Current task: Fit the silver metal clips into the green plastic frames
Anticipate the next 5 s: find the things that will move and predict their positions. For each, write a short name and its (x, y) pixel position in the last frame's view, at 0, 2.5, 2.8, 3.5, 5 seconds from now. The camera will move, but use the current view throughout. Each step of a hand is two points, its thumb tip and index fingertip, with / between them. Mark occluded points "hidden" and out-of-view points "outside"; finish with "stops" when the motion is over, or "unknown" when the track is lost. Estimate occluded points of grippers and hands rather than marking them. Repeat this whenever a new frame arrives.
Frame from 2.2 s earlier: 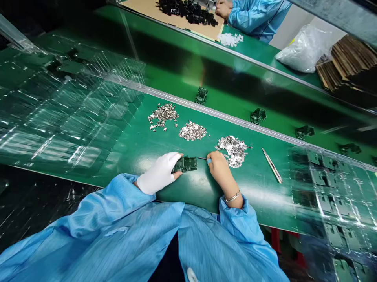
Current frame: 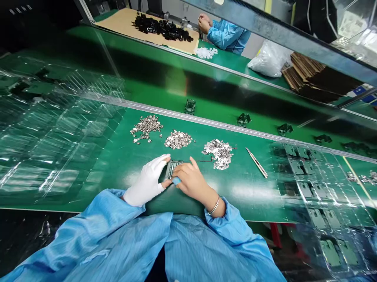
green plastic frame: (173, 170) hidden (177, 172) (179, 177) (150, 93)

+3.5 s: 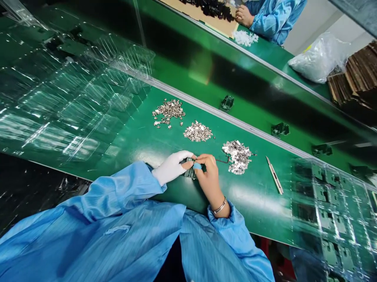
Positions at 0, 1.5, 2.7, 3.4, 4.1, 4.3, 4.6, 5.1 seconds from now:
green plastic frame: (190, 169) (184, 73) (188, 80) stops
left hand: (193, 161)/(196, 159) (186, 78)/(180, 74) unknown
right hand: (199, 166)/(195, 164) (205, 169)/(208, 152) (214, 161)/(212, 156) (200, 169)/(199, 156) (197, 175)/(190, 155) (194, 176)/(186, 157) (195, 174)/(198, 154) (189, 181)/(183, 176)

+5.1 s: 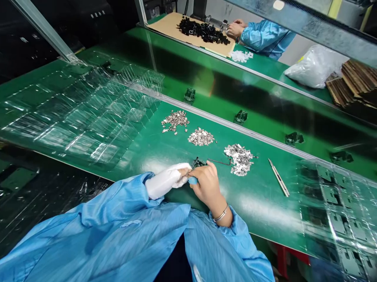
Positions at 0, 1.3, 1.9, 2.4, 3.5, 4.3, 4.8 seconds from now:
left hand: (192, 168)/(185, 178) (193, 174)/(198, 163) (195, 167)/(201, 162) (196, 172)/(199, 162) (190, 161)/(190, 162) (193, 174)/(195, 157) (193, 173)/(198, 161)
right hand: (193, 179)/(187, 175) (202, 172)/(199, 171) (204, 174)/(200, 170) (204, 172)/(200, 167) (201, 161)/(199, 161) (207, 170)/(204, 169) (205, 170)/(201, 169)

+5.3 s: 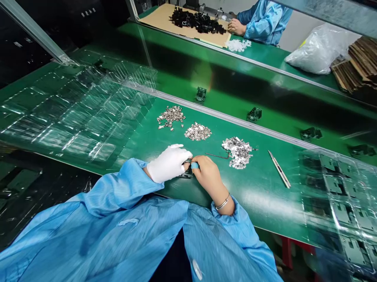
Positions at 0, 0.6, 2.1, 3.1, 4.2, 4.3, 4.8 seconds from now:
green plastic frame: (187, 170) (187, 168) (186, 161) (192, 160) (190, 163) (189, 164) (188, 161)
left hand: (187, 162)/(188, 162) (189, 162)/(191, 157) (180, 169)/(184, 154) (187, 166)/(189, 150) (190, 159)/(186, 163) (189, 159)/(188, 157) (188, 156)/(193, 154)
right hand: (196, 166)/(191, 164) (199, 164)/(194, 162) (203, 166)/(196, 165) (203, 166)/(200, 163) (198, 165)/(191, 162) (199, 162)/(192, 161) (196, 159)/(193, 157)

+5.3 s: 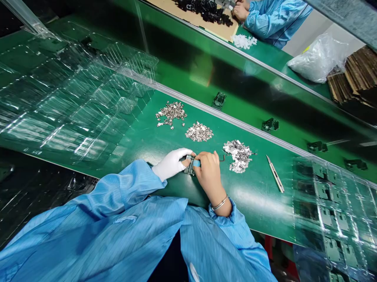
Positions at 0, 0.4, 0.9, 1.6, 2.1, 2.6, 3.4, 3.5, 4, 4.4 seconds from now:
green plastic frame: (190, 165) (192, 166) (190, 161) (171, 77) (175, 79) (182, 82) stops
green plastic frame: hidden hidden hidden hidden hidden hidden hidden (90, 33) (191, 160) (190, 168)
left hand: (191, 159)/(195, 157) (194, 159)/(195, 152) (187, 158)/(187, 148) (179, 80)/(171, 74) (179, 73)/(170, 66) unknown
right hand: (197, 163)/(194, 160) (199, 163)/(197, 157) (195, 172)/(198, 153) (201, 170)/(201, 153) (202, 169)/(198, 158) (201, 166)/(199, 158) (207, 161)/(206, 156) (206, 161)/(205, 156) (193, 166)/(197, 150) (202, 171)/(186, 158)

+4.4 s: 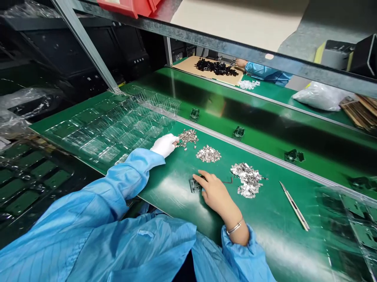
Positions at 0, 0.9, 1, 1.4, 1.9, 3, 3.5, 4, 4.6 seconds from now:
left hand: (174, 145)/(178, 145) (183, 148)/(182, 151) (187, 155)/(185, 158) (195, 178)/(192, 180) (193, 183)/(197, 168) (201, 191)/(205, 180) (201, 191)/(207, 181) (202, 184)/(206, 179) (198, 183)/(202, 180)
right hand: (209, 190)/(195, 176) (211, 180)/(205, 168) (206, 180)/(200, 169) (197, 182)/(195, 182) (212, 185)/(211, 184) (210, 192)/(206, 188) (211, 189)/(208, 186) (209, 190)/(205, 186) (206, 189)/(201, 180)

